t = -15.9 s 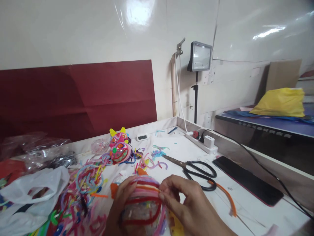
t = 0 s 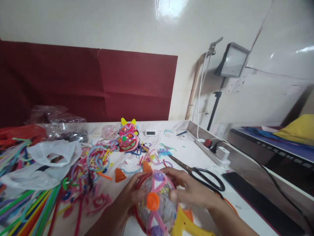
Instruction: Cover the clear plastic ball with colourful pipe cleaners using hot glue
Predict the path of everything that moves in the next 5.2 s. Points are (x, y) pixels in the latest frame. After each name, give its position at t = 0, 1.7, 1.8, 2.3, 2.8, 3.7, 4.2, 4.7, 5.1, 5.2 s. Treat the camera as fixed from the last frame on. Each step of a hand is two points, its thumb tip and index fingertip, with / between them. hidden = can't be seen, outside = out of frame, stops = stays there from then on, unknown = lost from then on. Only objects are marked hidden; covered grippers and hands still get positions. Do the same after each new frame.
clear plastic ball decorated with pipe cleaners: (156, 203) (151, 190) (153, 187) (159, 173) (155, 182) (151, 185) (151, 182) (149, 187) stops
left hand: (146, 190)/(149, 176) (138, 173)/(154, 177) (136, 170)/(155, 176) (147, 194)/(140, 162) (158, 216)/(137, 163) (149, 199)/(142, 169) (152, 198)/(131, 164) (158, 215)/(132, 168) (153, 203)/(130, 170) (150, 199)/(134, 171)
right hand: (170, 200)/(156, 178) (164, 208)/(157, 172) (165, 205)/(160, 167) (168, 198)/(166, 154) (165, 211)/(159, 161) (157, 211)/(158, 165) (155, 207)/(158, 164) (163, 215)/(155, 168) (160, 214)/(159, 160) (162, 221)/(162, 159)

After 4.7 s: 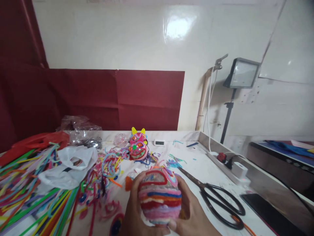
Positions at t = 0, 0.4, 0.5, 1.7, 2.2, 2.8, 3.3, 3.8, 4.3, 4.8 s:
clear plastic ball decorated with pipe cleaners: (159, 195) (159, 196) (159, 196) (163, 203) (164, 203) (164, 205) (154, 191) (131, 168) (135, 170) (140, 174)
short pink pipe cleaner piece: hidden hidden hidden hidden hidden hidden hidden (157, 213) (170, 191) hidden
left hand: (168, 227)/(143, 176) (163, 213)/(142, 176) (160, 210)/(146, 178) (167, 229)/(146, 174) (168, 234)/(148, 174) outside/(154, 174) (161, 214)/(138, 166) (142, 177)/(116, 152) (143, 178)/(123, 154) (145, 182)/(128, 158)
right hand: (173, 223)/(165, 177) (170, 222)/(169, 170) (172, 231)/(172, 169) (180, 234)/(170, 173) (180, 233)/(171, 173) (180, 235)/(171, 173) (182, 225)/(172, 167) (168, 211)/(164, 213) (166, 184)/(169, 188) (174, 167)/(174, 172)

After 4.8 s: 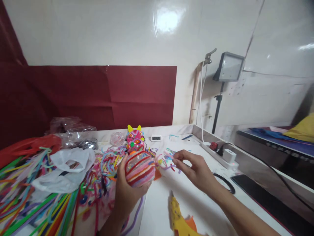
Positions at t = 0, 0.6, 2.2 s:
clear plastic ball decorated with pipe cleaners: (140, 169) (148, 175) (150, 177)
left hand: (146, 177)/(126, 156) (151, 184)/(142, 162) (152, 185)/(144, 165)
right hand: (172, 159)/(173, 163) (172, 176)/(161, 177) (164, 184)/(158, 182)

